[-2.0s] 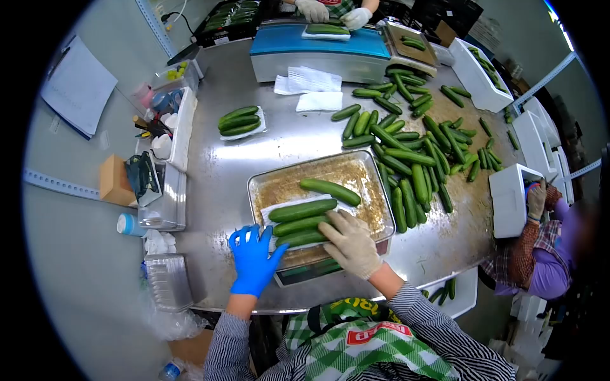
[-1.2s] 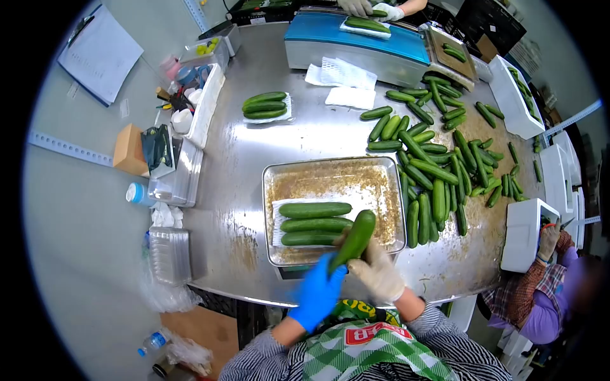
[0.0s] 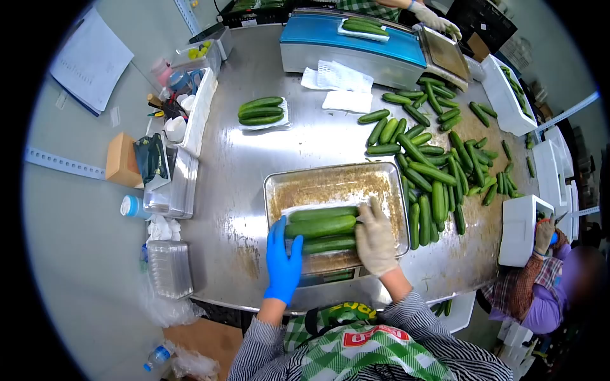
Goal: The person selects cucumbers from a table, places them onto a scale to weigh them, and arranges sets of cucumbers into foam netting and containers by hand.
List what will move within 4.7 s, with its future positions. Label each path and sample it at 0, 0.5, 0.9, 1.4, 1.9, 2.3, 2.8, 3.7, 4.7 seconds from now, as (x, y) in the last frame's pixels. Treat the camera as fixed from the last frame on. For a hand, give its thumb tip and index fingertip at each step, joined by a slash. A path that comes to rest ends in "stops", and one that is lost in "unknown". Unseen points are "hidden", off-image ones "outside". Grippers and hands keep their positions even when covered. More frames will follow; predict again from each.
net-lined tray of cucumbers: (321, 230) (325, 227) (294, 196) (258, 152) (261, 154) (269, 151) (269, 140) (261, 139) (261, 139)
green cucumber: (320, 227) (327, 223) (295, 197) (257, 149) (260, 149) (271, 150) (271, 139) hidden hidden
left hand: (296, 237)/(281, 216) (298, 236)/(291, 215) (268, 205)/(261, 187) (234, 149)/(231, 143) (253, 121)/(257, 104) (261, 170)/(266, 132) (259, 162)/(267, 118) (473, 186)/(472, 188) (473, 164)/(466, 165)
right hand: (359, 224)/(363, 202) (355, 223)/(372, 203) (323, 179)/(334, 160) (268, 130)/(282, 127) (292, 114)/(298, 111) (411, 190)/(411, 186) (470, 237)/(470, 231) (493, 197)/(498, 197) (498, 169)/(492, 167)

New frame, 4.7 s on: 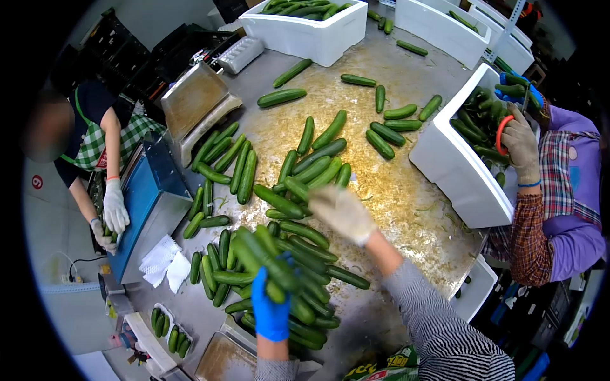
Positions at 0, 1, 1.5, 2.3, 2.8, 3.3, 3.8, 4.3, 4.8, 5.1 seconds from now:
light green cucumber: (273, 265) outside outside stops
dark green cucumber: (282, 261) (228, 374) stops
curved green cucumber: hidden hidden hidden (305, 184) (247, 368) stops
straight green cucumber: hidden hidden hidden (309, 188) (224, 367) outside outside outside outside (278, 310)
left hand: (261, 270)/(272, 253) (218, 375)/(197, 379) (309, 357)/(284, 344) (309, 380)/(293, 370) outside outside outside outside outside outside
right hand: (315, 203)/(313, 196) (321, 207)/(319, 189) (325, 224)/(312, 207) (298, 203)/(303, 176) (224, 380)/(220, 358) outside outside outside outside (282, 322)/(284, 301)

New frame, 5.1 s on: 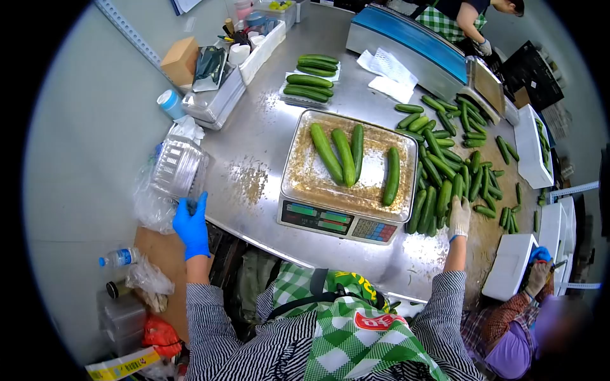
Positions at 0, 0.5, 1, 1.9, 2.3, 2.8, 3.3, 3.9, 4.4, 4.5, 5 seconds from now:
light green cucumber: (345, 156) (345, 156) (345, 156) (345, 156) (345, 156) (345, 156) (351, 144) (356, 164) (357, 157) (358, 153) (386, 156)
dark green cucumber: (357, 150) (357, 150) (357, 150) (357, 150) (357, 150) (357, 150) (360, 137) (368, 151) (365, 140) (364, 137) (392, 134)
curved green cucumber: (392, 176) (392, 176) (392, 176) (392, 176) (392, 176) (392, 176) (392, 176) (393, 168) (377, 139) (373, 135) (394, 124)
clear plastic tray: (178, 169) (239, 157) (288, 118) (377, 125) (385, 185) (337, 251) (270, 213) (253, 170) (263, 148) (275, 153) (379, 174)
white foam net: (391, 90) (391, 90) (390, 88) (427, 153) (374, 178) (326, 245) (268, 211) (255, 173) (262, 152) (273, 157) (376, 178)
left hand: (201, 196)/(195, 206) (237, 180)/(229, 185) (270, 148)/(269, 145) (352, 158)/(351, 153) (354, 220)/(364, 212) (309, 278)/(317, 266) (257, 245)/(255, 233) (240, 204)/(238, 191) (244, 184)/(243, 170) (253, 186)/(255, 173) (360, 178)/(369, 173)
right hand: (456, 195)/(459, 192) (456, 196)/(468, 191) (407, 101)/(407, 96) (448, 154)/(444, 151) (382, 218)/(386, 199) (354, 269)/(349, 244) (350, 153)/(372, 136) (386, 175)/(410, 161) (360, 174)/(382, 139) (361, 171)/(385, 136) (397, 170)/(404, 122)

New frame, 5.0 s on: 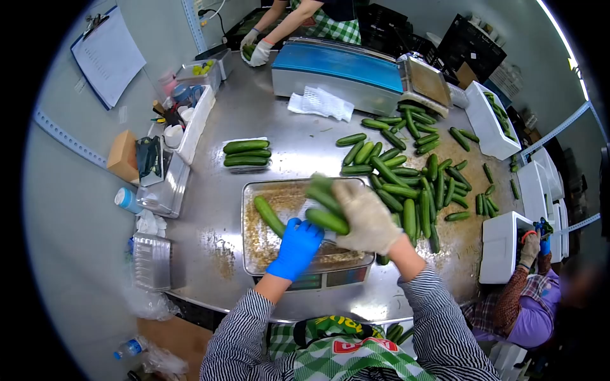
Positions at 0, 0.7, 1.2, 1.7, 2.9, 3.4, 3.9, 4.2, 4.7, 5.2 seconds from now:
net-lined tray of cucumbers: (247, 154) (247, 154) (247, 154) (247, 154) (247, 154) (247, 154) (247, 154) (244, 154) (232, 111) (240, 102)
green cucumber: (246, 148) (246, 148) (246, 148) (246, 148) (246, 148) (246, 148) (246, 148) (237, 146) (227, 102) (247, 86)
long light green cucumber: (271, 218) (271, 218) (271, 218) (272, 228) (328, 224) (253, 186) (229, 193) (232, 197) (243, 142) (239, 134)
light green cucumber: (327, 221) (324, 240) (320, 237) (319, 231) (322, 232) (243, 191) (222, 196) (224, 199) (238, 140) (241, 134)
dark green cucumber: (325, 200) (331, 224) (331, 224) (331, 224) hidden hidden hidden hidden hidden hidden
curved green cucumber: (327, 186) (331, 210) (339, 212) (339, 212) (335, 206) (243, 155) (216, 171) (218, 171) (237, 120) (245, 116)
clear plastic tray: (329, 234) (331, 233) (333, 232) (326, 228) (326, 227) (248, 189) (228, 196) (230, 196) (241, 145) (238, 138)
white foam net: (329, 234) (337, 234) (339, 231) (324, 230) (324, 230) (247, 193) (228, 197) (232, 193) (242, 146) (239, 139)
left hand: (314, 240)/(320, 232) (309, 246)/(314, 236) (306, 248)/(310, 239) (294, 241)/(274, 217) (306, 206)/(304, 195) (216, 167)/(217, 155) (202, 186)/(200, 179) (225, 208)/(216, 176) (237, 148)/(232, 121) (234, 145)/(232, 115)
right hand: (341, 232)/(336, 181) (344, 222)/(351, 208) (333, 265)/(339, 248) (359, 244)/(364, 234) (347, 237)/(369, 219) (269, 182)/(278, 159) (229, 177)/(240, 171) (250, 160)/(239, 137) (243, 118)/(232, 98) (270, 122)/(263, 100)

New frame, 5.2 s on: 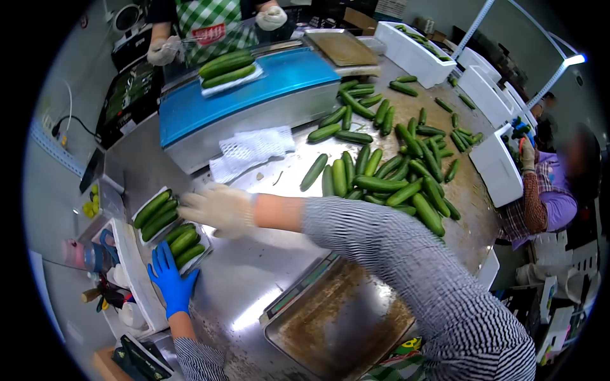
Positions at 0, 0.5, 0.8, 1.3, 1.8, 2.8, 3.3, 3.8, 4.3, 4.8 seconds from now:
dark green cucumber: (354, 137) (361, 133) (373, 156) (382, 150) (383, 133) (344, 337) (346, 348) stops
green cucumber: hidden (358, 105) (358, 105) (358, 105) (371, 98) (351, 323) stops
thick green cucumber: hidden (391, 119) (391, 119) (386, 113) (386, 103) (357, 274) (381, 301) stops
long green cucumber: hidden (370, 99) (370, 99) (370, 99) (370, 99) (370, 99) (366, 99) (408, 169) (446, 252) (466, 294)
left hand: (194, 272)/(164, 244) (255, 251)/(234, 228) (363, 149)/(357, 153) (378, 138)/(371, 141) (383, 120)/(373, 124) (358, 340)/(341, 338) (359, 354)/(330, 372) (446, 215)/(415, 201) (480, 256)/(459, 239) (496, 306)/(481, 283)
right hand: (218, 233)/(186, 212) (362, 141)/(366, 137) (384, 154)/(368, 145) (383, 115)/(391, 106) (392, 113)/(392, 100) (406, 238)/(397, 233) (370, 101)/(365, 91) (452, 140)/(433, 147) (490, 249)/(479, 229) (503, 283)/(488, 286)

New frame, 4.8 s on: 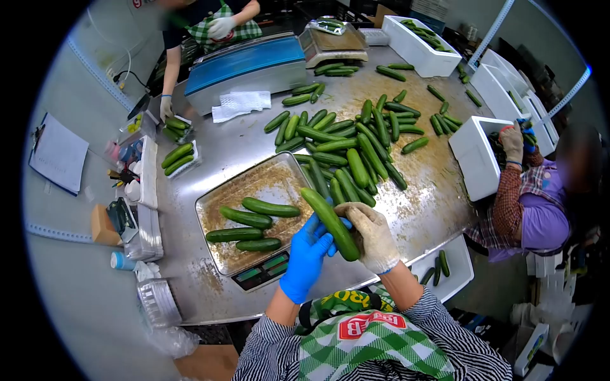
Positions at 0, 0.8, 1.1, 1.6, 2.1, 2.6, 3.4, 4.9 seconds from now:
dark green cucumber: (234, 234) (234, 234) (234, 234) (237, 234) (256, 233) (249, 233) stops
thick green cucumber: (271, 208) (271, 208) (271, 208) (271, 208) (255, 202) (259, 204) stops
long green cucumber: (331, 223) (366, 216) (346, 200) (347, 187) hidden hidden hidden hidden
clear plastic tray: hidden (157, 303) (157, 303) (157, 303) (157, 303) (157, 301) (154, 297) (276, 309)
white foam net: (246, 102) (246, 102) (246, 102) (246, 102) (246, 102) (246, 102) (239, 103) (272, 302)
left hand: (334, 233)/(328, 202) (325, 305)/(326, 299) (288, 305)/(289, 299) (218, 247)/(207, 229) (233, 236)/(225, 220) (162, 318)/(163, 319) (156, 321)/(154, 321) (274, 331)/(273, 325)
right hand: (350, 210)/(335, 208) (372, 218)/(359, 225) (348, 213)/(344, 206) (352, 190)/(349, 195) (264, 210)/(253, 192) (258, 194)/(251, 180) (244, 107)/(244, 102) (278, 279)/(276, 268)

